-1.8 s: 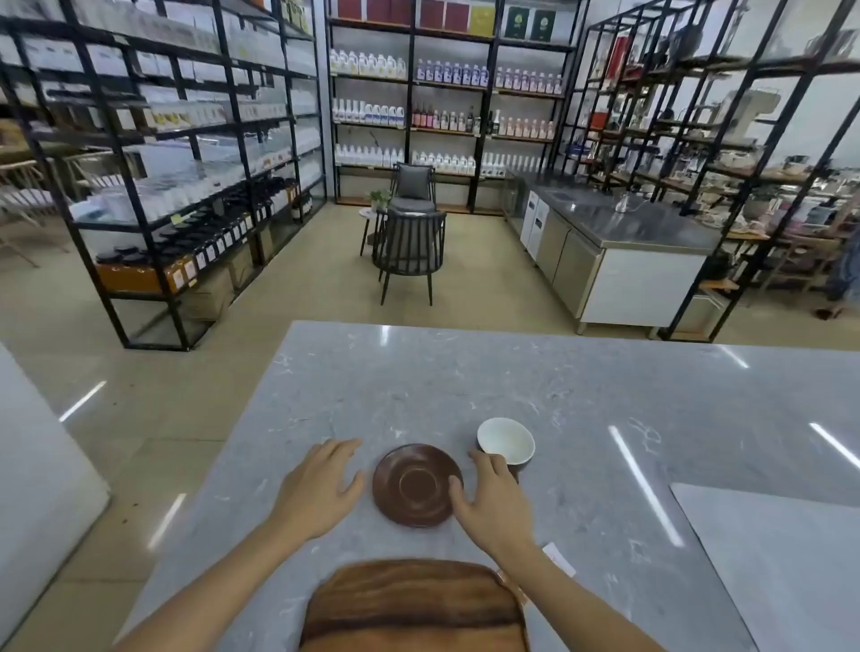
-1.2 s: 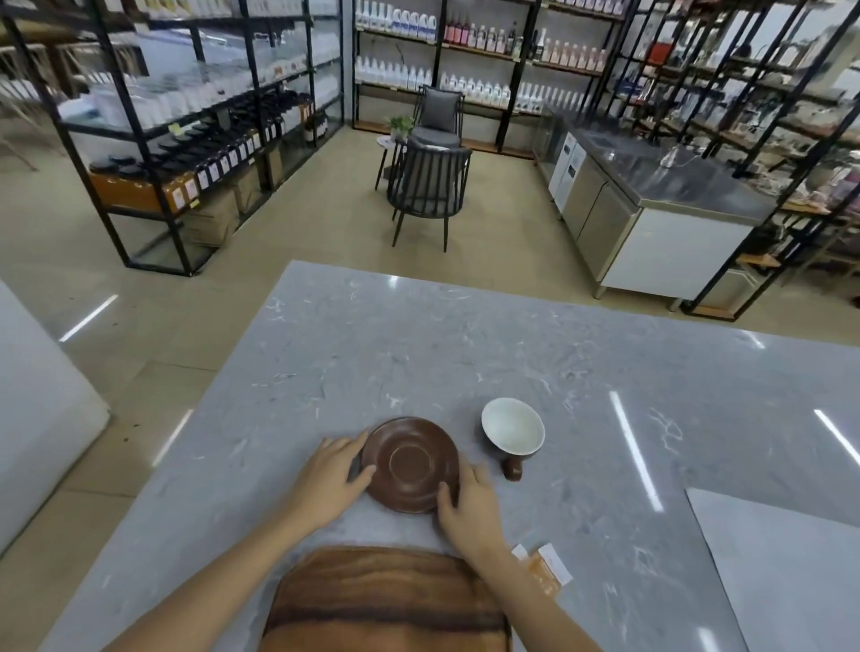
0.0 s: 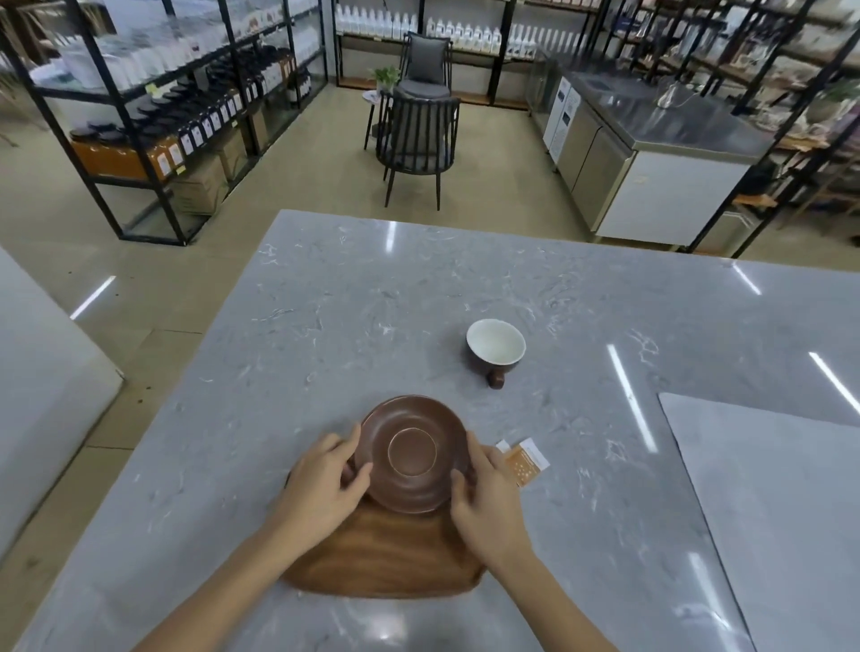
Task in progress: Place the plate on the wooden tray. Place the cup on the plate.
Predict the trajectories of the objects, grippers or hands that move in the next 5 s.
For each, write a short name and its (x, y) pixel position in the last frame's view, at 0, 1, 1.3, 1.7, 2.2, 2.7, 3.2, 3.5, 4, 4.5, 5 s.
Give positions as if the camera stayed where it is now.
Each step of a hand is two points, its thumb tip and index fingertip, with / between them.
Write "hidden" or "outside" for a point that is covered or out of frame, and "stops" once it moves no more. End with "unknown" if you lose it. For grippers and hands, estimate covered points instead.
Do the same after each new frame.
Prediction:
brown saucer plate: (413, 453) (401, 510) stops
brown cup with white interior: (494, 348) (494, 348) (494, 348) (494, 348) (494, 348) (494, 348) (495, 345) (495, 344) (484, 349) (449, 380) (413, 452)
left hand: (369, 463)/(361, 417) (357, 519)/(344, 469) (354, 518)/(345, 469) (354, 516)/(344, 467) (347, 448)/(345, 419) (433, 373)/(425, 329) (474, 372)/(467, 317) (478, 369)/(488, 327) (472, 381)/(478, 331) (439, 425)/(438, 359) (401, 511)/(405, 430)
right hand: (458, 474)/(450, 428) (447, 530)/(461, 483) (448, 529)/(461, 482) (449, 528)/(461, 481) (478, 486)/(482, 466) (523, 403)/(527, 394) (499, 380)/(503, 380) (496, 381)/(495, 386) (497, 391)/(497, 395) (472, 436)/(468, 432) (440, 516)/(444, 529)

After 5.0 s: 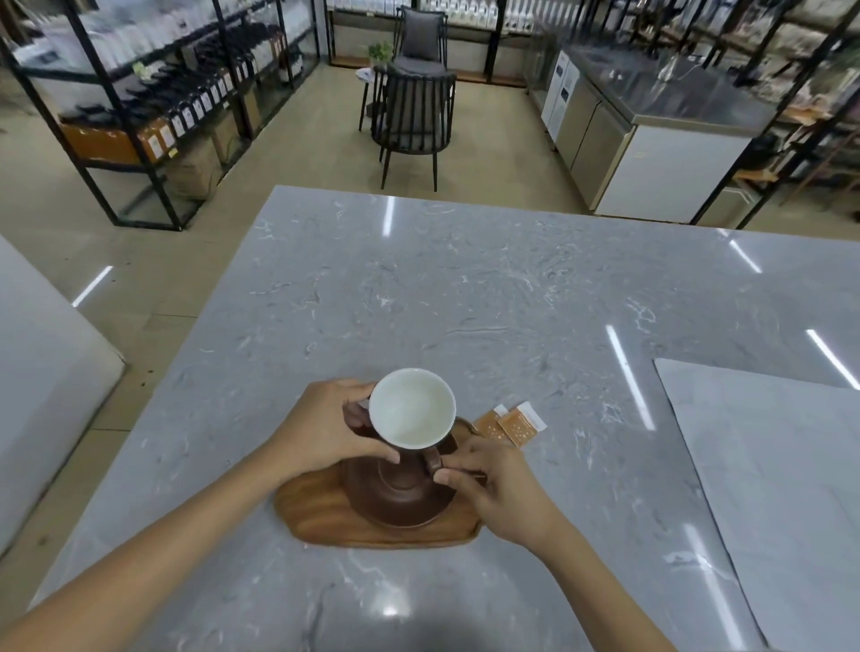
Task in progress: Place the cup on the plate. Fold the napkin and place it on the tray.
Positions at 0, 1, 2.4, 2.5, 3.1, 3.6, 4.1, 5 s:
brown cup with white interior: (413, 411) (406, 450) stops
white cloth napkin: (779, 500) (779, 500) (779, 500) (779, 500) (779, 500) (779, 500) (772, 483) (791, 341)
left hand: (402, 464)/(404, 390) (379, 490)/(395, 407) (386, 496)/(390, 419) (386, 500)/(389, 419) (561, 479)/(572, 452) outside/(801, 590) (806, 614)/(802, 618) outside
right hand: (439, 469)/(443, 482) (404, 525)/(402, 525) (435, 472)/(443, 424) (436, 472)/(444, 424) (599, 500)/(589, 485) (854, 649)/(822, 579) outside outside

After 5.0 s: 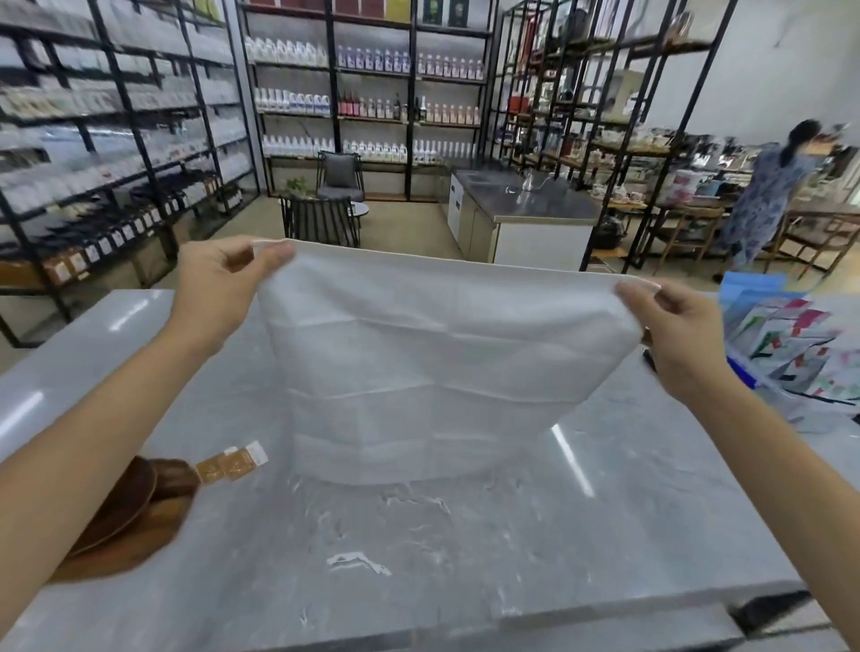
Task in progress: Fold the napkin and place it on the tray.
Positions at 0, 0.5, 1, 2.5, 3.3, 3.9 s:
white cloth napkin: (443, 360) (429, 397) (426, 356) (423, 543) (416, 546) (418, 534)
left hand: (285, 239)/(287, 243) (294, 251)/(297, 249) (248, 298)/(256, 285) (305, 465)/(298, 460) (313, 540)/(293, 503) (268, 571)/(252, 578)
right hand: (622, 283)/(618, 282) (580, 268)/(576, 273) (604, 305)/(598, 302) (535, 476)/(539, 471) (492, 525)/(507, 495) (506, 550)/(525, 525)

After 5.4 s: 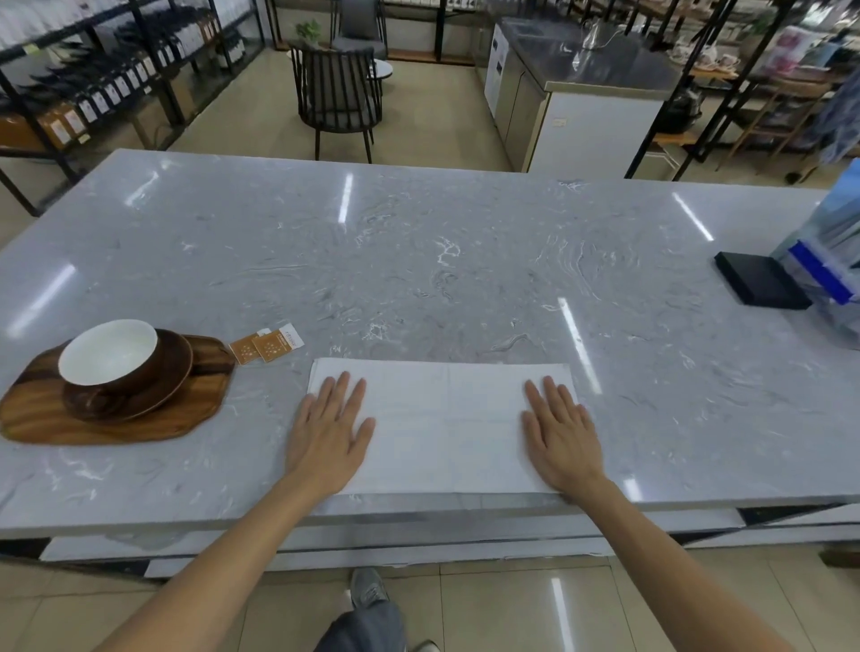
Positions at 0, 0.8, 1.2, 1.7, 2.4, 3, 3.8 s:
white cloth napkin: (446, 426) (451, 437) (442, 454) (456, 406) (465, 343) (454, 383) (457, 391)
left hand: (366, 417)/(355, 378) (515, 389)/(541, 379) (571, 443)/(593, 454) (536, 317)/(534, 319) (450, 239)/(450, 238) (375, 394)/(390, 395) (457, 378)/(460, 346)
right hand: (530, 414)/(534, 383) (589, 480)/(608, 489) (596, 476)/(606, 479) (616, 383)/(628, 373) (558, 276)/(559, 269) (503, 434)/(500, 426) (478, 387)/(491, 362)

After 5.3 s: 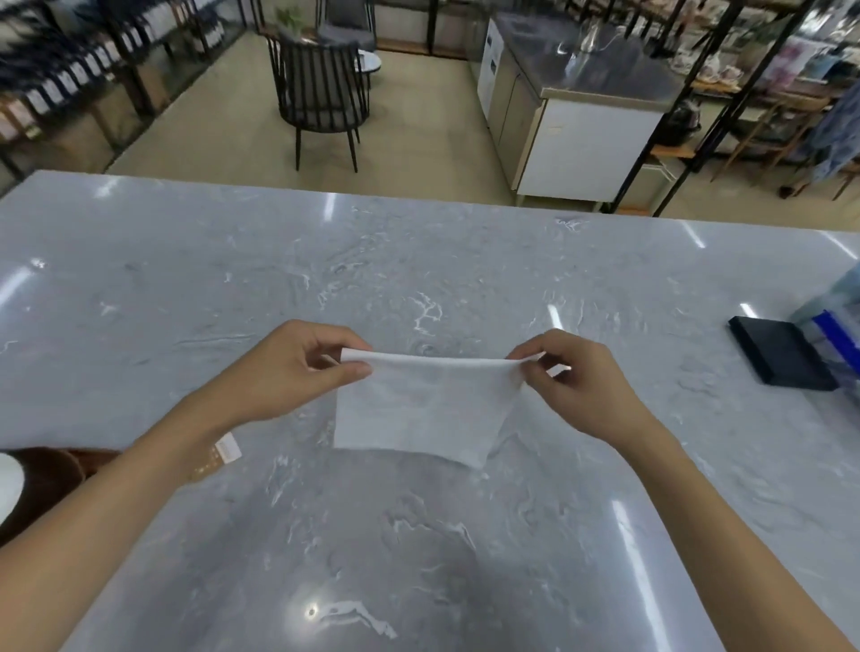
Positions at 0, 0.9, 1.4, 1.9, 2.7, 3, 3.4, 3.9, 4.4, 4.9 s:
white cloth napkin: (427, 403) (371, 392) (309, 392) (330, 451) (356, 515) (359, 504) (357, 497) (359, 499) (358, 507) (362, 515)
left hand: (369, 367)/(377, 365) (353, 337)/(364, 309) (322, 284)/(314, 269) (305, 334)/(303, 333) (379, 437)/(396, 415) (350, 439)/(359, 407) (309, 546)/(309, 546) (312, 561)/(314, 555) (382, 468)/(403, 442) (361, 454)/(370, 411)
right hand: (529, 365)/(510, 363) (391, 285)/(352, 306) (361, 338)/(357, 264) (406, 357)/(405, 355) (354, 526)/(354, 486) (332, 613)/(332, 580) (331, 581)/(330, 580) (330, 585)/(325, 584) (339, 573)/(327, 526) (395, 551)/(382, 525)

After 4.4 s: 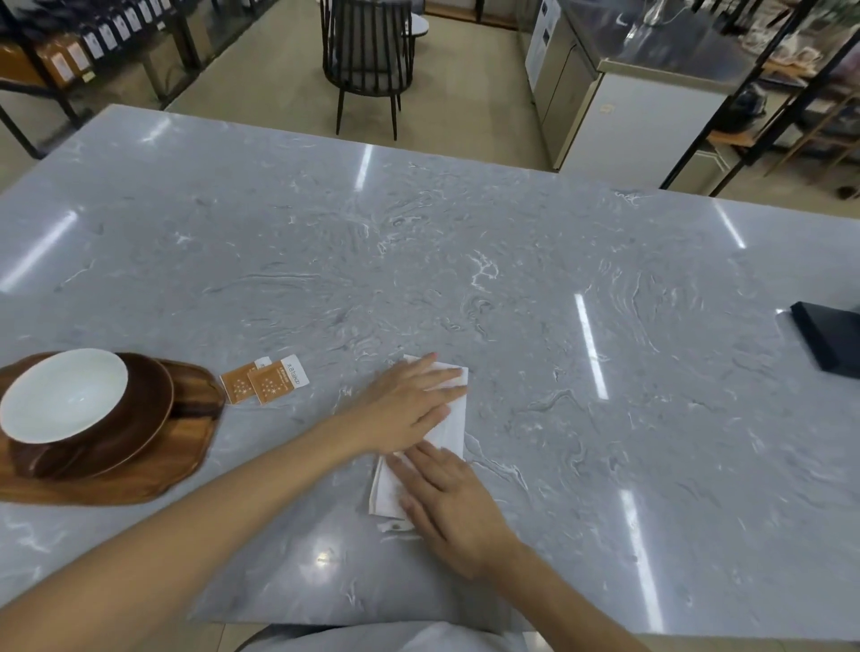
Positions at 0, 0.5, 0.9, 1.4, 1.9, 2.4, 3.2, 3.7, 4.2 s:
white cloth napkin: (422, 438) (419, 450) (416, 450) (410, 427) (410, 439) (411, 441) (409, 444) (409, 449) (402, 468)
left hand: (445, 405)/(464, 385) (421, 394)/(429, 356) (401, 393)/(400, 378) (390, 391)/(408, 373) (388, 485)/(394, 452) (388, 483)/(393, 473) (390, 436)/(400, 382) (378, 442)/(387, 423) (384, 495)/(396, 445)
right hand: (406, 493)/(392, 452) (460, 479)/(444, 456) (438, 399)/(443, 372) (451, 388)/(447, 377) (437, 481)/(433, 470) (436, 485)/(436, 477) (439, 443)/(453, 387) (441, 450)/(439, 425) (449, 480)/(422, 448)

